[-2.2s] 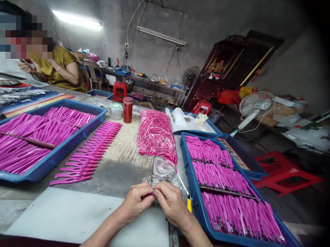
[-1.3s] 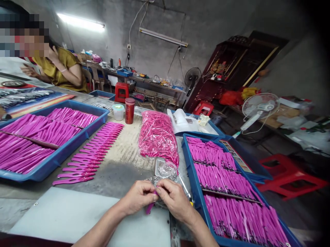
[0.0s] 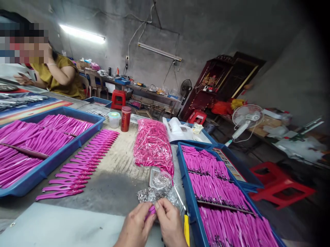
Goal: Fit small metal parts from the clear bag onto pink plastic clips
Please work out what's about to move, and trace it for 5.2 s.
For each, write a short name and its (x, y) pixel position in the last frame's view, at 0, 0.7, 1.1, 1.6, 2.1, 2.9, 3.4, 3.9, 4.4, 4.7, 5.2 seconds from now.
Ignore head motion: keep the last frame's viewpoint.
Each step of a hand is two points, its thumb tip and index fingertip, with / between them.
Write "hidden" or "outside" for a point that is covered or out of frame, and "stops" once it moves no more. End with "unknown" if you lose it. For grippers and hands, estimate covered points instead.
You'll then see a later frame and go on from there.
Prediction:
light pink plastic clip body: (151, 211) (146, 199) (145, 198) (146, 198) (146, 197) (147, 205) (151, 219) (150, 221) stops
glossy dark pink clip lever: hidden hidden hidden hidden (153, 153) (158, 201) (159, 213) stops
left hand: (153, 212)/(155, 214) (143, 202)/(146, 199) (141, 200)/(144, 198) (142, 200)/(144, 199) (141, 200)/(144, 200) (144, 208)/(147, 209) (147, 223)/(149, 221) (147, 224)/(149, 223) (147, 225)/(149, 225) (148, 225)/(149, 225) (146, 227)/(147, 228)
right hand: (156, 201)/(157, 213) (157, 174)/(154, 178) (152, 164)/(147, 164) (151, 163)/(149, 163) (153, 152)/(154, 156) (161, 192)/(162, 198) (164, 202)/(162, 213) (163, 203)/(162, 215) (162, 203)/(162, 215) (161, 204)/(161, 218) (165, 211)/(163, 211)

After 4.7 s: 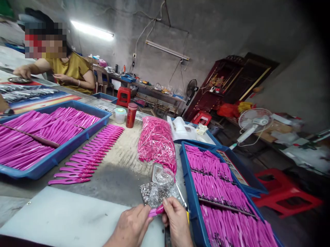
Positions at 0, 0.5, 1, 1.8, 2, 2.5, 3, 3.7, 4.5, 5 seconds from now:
light pink plastic clip body: (153, 213) (151, 213) (150, 216) (149, 221) (149, 222) (150, 225) (150, 226) (150, 223) (147, 218) (147, 218)
glossy dark pink clip lever: (160, 209) (161, 207) (159, 212) (155, 219) (156, 220) (156, 223) (156, 225) (157, 221) (153, 217) (153, 217)
left hand: (150, 215)/(151, 215) (148, 217)/(149, 218) (147, 219)/(148, 221) (149, 222)/(148, 224) (149, 223)/(149, 225) (149, 225)/(148, 231) (147, 226)/(148, 230) (147, 223)/(148, 225) (145, 219)/(145, 222) (145, 219)/(145, 224)
right hand: (164, 198)/(163, 211) (167, 204)/(165, 204) (165, 212)/(163, 211) (160, 217)/(157, 219) (157, 222)/(154, 219) (155, 226)/(151, 226) (154, 228)/(150, 228) (161, 224)/(157, 218) (166, 197)/(163, 203) (165, 197)/(162, 201)

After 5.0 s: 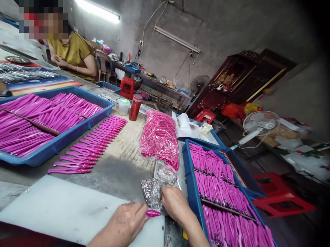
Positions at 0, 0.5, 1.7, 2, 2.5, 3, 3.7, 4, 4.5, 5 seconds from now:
right hand: (166, 193)/(163, 196) (168, 192)/(164, 198) (167, 229)/(160, 234) (166, 222)/(163, 231) (158, 214)/(156, 225) (155, 214)/(157, 223) (166, 192)/(164, 198) (167, 194)/(163, 196) (167, 192)/(164, 198) (169, 191)/(165, 198)

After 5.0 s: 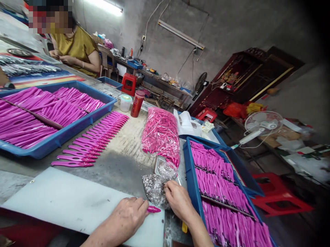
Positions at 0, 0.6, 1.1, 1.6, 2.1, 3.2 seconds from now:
right hand: (169, 187)/(165, 192) (159, 206)/(159, 218) (158, 209)/(155, 219) (157, 211)/(153, 218) (158, 210)/(155, 219) (158, 208)/(153, 218)

